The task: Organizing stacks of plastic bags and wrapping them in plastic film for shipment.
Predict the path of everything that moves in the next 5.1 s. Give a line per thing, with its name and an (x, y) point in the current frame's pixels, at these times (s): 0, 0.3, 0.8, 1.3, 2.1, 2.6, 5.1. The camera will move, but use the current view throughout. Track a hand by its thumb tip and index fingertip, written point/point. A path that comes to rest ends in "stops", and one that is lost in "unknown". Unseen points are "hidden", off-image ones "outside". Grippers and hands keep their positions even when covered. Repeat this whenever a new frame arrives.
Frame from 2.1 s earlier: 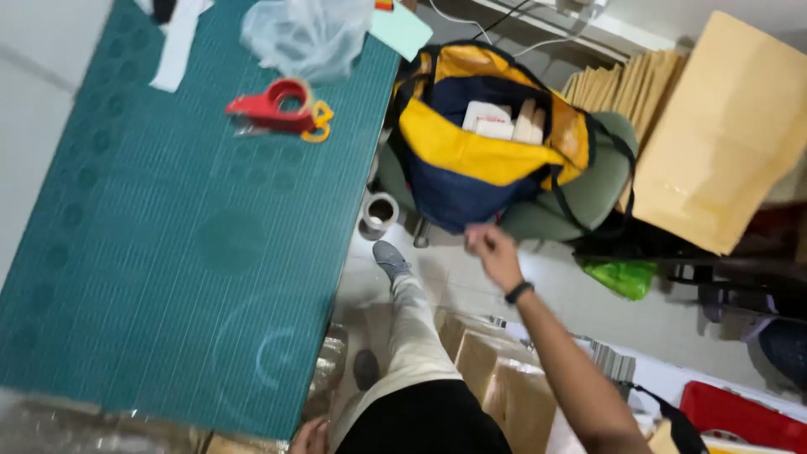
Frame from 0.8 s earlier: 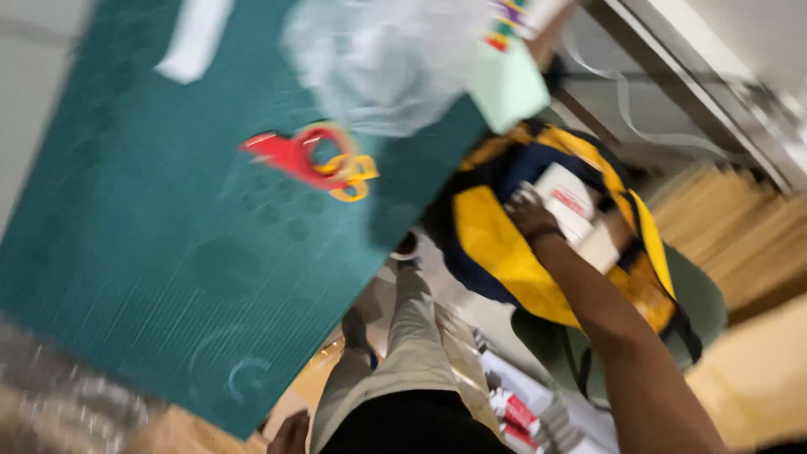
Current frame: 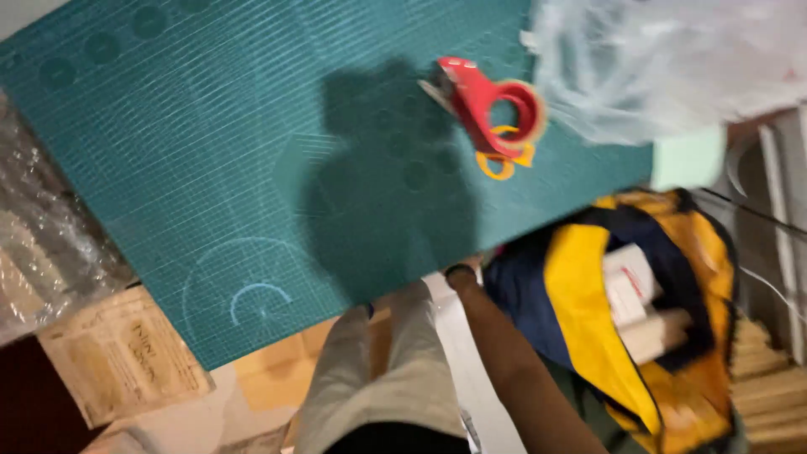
roll of clear stretch film: (460, 271) (450, 307) (415, 432) (194, 347) (263, 289) (291, 290) (158, 146)
right hand: (441, 267)/(465, 246) (448, 276)/(477, 249) outside/(474, 414) outside/(298, 377) (398, 268)/(365, 212) (433, 255)/(436, 257) outside/(755, 390)

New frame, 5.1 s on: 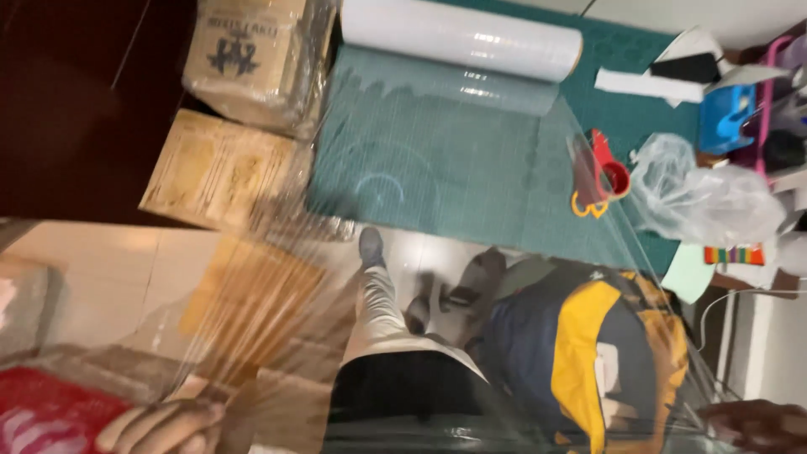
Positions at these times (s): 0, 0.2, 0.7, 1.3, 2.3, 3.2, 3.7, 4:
roll of clear stretch film: (462, 35) (462, 35) (462, 35) (462, 35) (462, 35) (444, 96) (443, 50) (442, 30)
left hand: (186, 426)/(212, 406) (245, 441)/(241, 432) (320, 385)/(316, 385) (369, 306)/(363, 300) (321, 245)/(319, 252) (449, 124)/(436, 73) (492, 80)/(502, 37) (498, 21)/outside
right hand: (759, 409)/(707, 412) (705, 428)/(694, 424) (495, 377)/(494, 382) (521, 291)/(521, 287) (519, 280)/(519, 281) (576, 231)/(586, 226) (572, 214)/(597, 211) (572, 215)/(570, 214)

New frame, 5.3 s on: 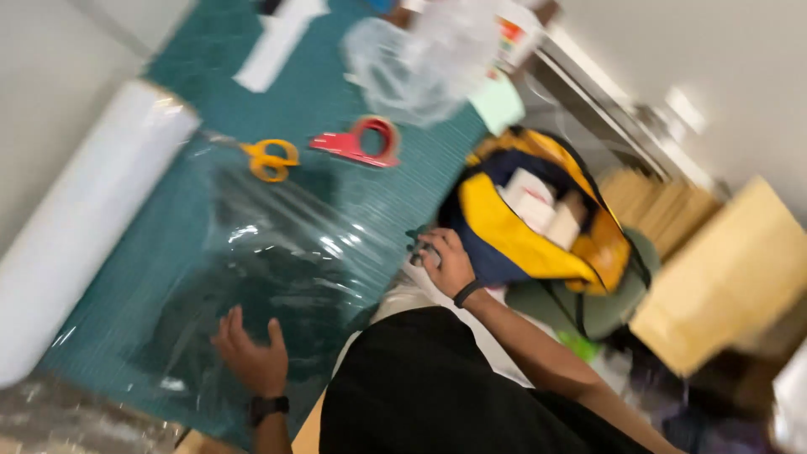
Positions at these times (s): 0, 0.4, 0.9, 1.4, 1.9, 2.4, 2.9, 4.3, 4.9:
stack of white donut bags: (530, 198) (530, 198) (529, 197) (554, 205) (380, 306) (327, 361) (321, 380) (203, 336) (197, 349)
stack of white donut bags: hidden hidden hidden (569, 172) (533, 189) (533, 205) (513, 216) (228, 279) (223, 293)
left hand: (271, 322)/(237, 310) (310, 339)/(285, 322) (324, 380)/(300, 369) (515, 250)/(501, 212) (389, 325)/(370, 332) (339, 368)/(312, 372) (314, 396)/(299, 377) (195, 342)/(165, 355) (186, 359)/(164, 368)
right hand: (423, 251)/(420, 237) (549, 245)/(543, 240) (515, 225)/(529, 192) (575, 237)/(577, 223) (508, 202)/(500, 188) (546, 200)/(540, 199) (528, 222)/(512, 200) (239, 277)/(246, 248) (235, 285)/(242, 259)

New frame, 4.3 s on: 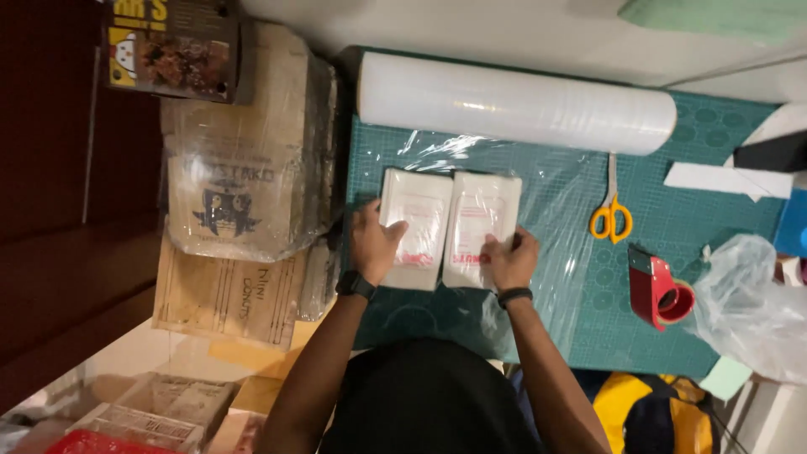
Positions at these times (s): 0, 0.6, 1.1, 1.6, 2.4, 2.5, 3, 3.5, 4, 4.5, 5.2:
stack of white donut bags: (414, 230) (409, 236) (405, 233) (397, 228) (397, 220) (397, 220) (397, 220) (397, 220) (397, 220) (397, 220) hidden
stack of white donut bags: hidden hidden hidden hidden outside outside outside (589, 324) (535, 242) stops
stack of white donut bags: hidden hidden hidden hidden (613, 444) (622, 452) outside (483, 361) (396, 357) (406, 294) (406, 236)
left hand: (405, 225)/(378, 204) (396, 232)/(375, 214) (397, 238)/(374, 209) (391, 232)/(366, 204) (502, 315)/(506, 307) (518, 325)/(516, 312) (644, 442)/(649, 395) (486, 362)/(466, 349) (391, 354)/(384, 338) (395, 290)/(385, 267) (392, 243)/(375, 223)
right hand: (483, 237)/(509, 229) (492, 248)/(514, 241) (482, 246)/(507, 239) (553, 312)/(572, 300) outside outside outside (604, 337)/(632, 302) (546, 245)/(574, 223) (540, 253)/(565, 232) (437, 295)/(466, 250)

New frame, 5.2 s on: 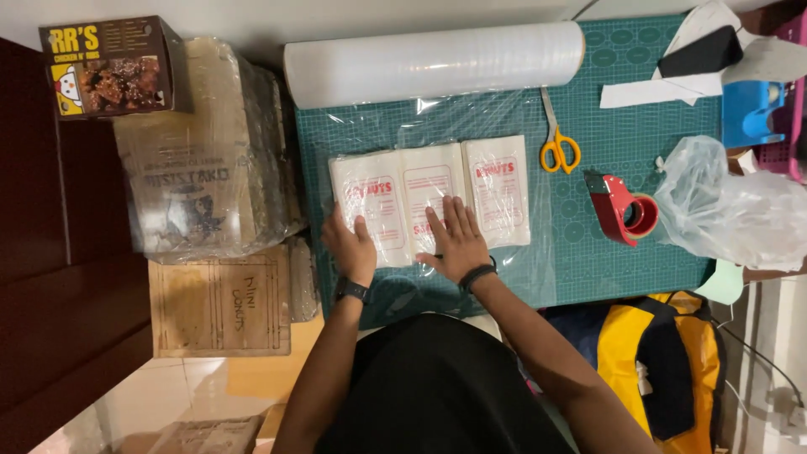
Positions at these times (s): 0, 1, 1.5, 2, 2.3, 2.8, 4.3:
stack of white donut bags: hidden (618, 379) (621, 377) (662, 378) (725, 388) (494, 300) (440, 192)
stack of white donut bags: hidden (629, 388) (632, 383) (673, 394) (758, 411) (545, 306) (502, 187)
right hand: (411, 260)/(428, 210) (615, 364)/(623, 398) (611, 364)/(642, 395) (653, 389)/(672, 399) (722, 439)/(765, 428) (532, 307)/(533, 269) (504, 194)/(534, 160)

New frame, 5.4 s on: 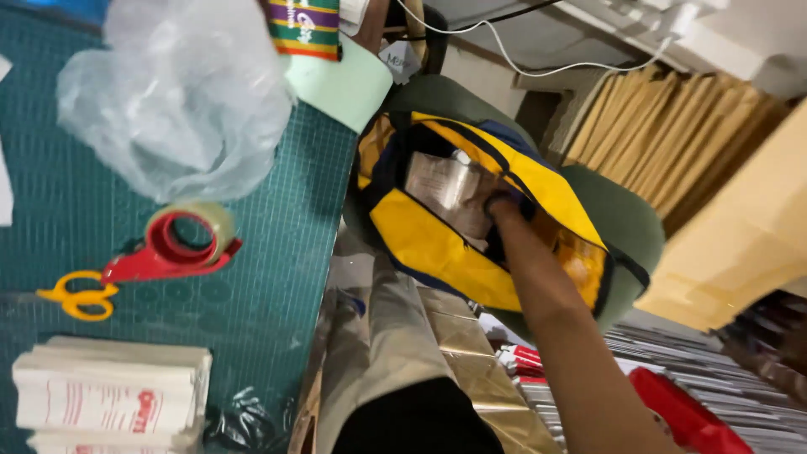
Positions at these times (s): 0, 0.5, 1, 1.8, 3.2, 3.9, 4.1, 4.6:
stack of white donut bags: (441, 189) (457, 199) (462, 225) outside outside outside outside outside
stack of white donut bags: hidden (472, 206) (476, 227) outside outside outside stops
stack of white donut bags: hidden (484, 212) (489, 232) outside outside (97, 386) (109, 367) (90, 395)
right hand: (463, 206)/(471, 163) (456, 202)/(474, 160) (482, 248)/(510, 231) outside/(230, 452) outside/(155, 446) (151, 397)/(153, 365) (157, 382)/(174, 338) (159, 407)/(151, 365)

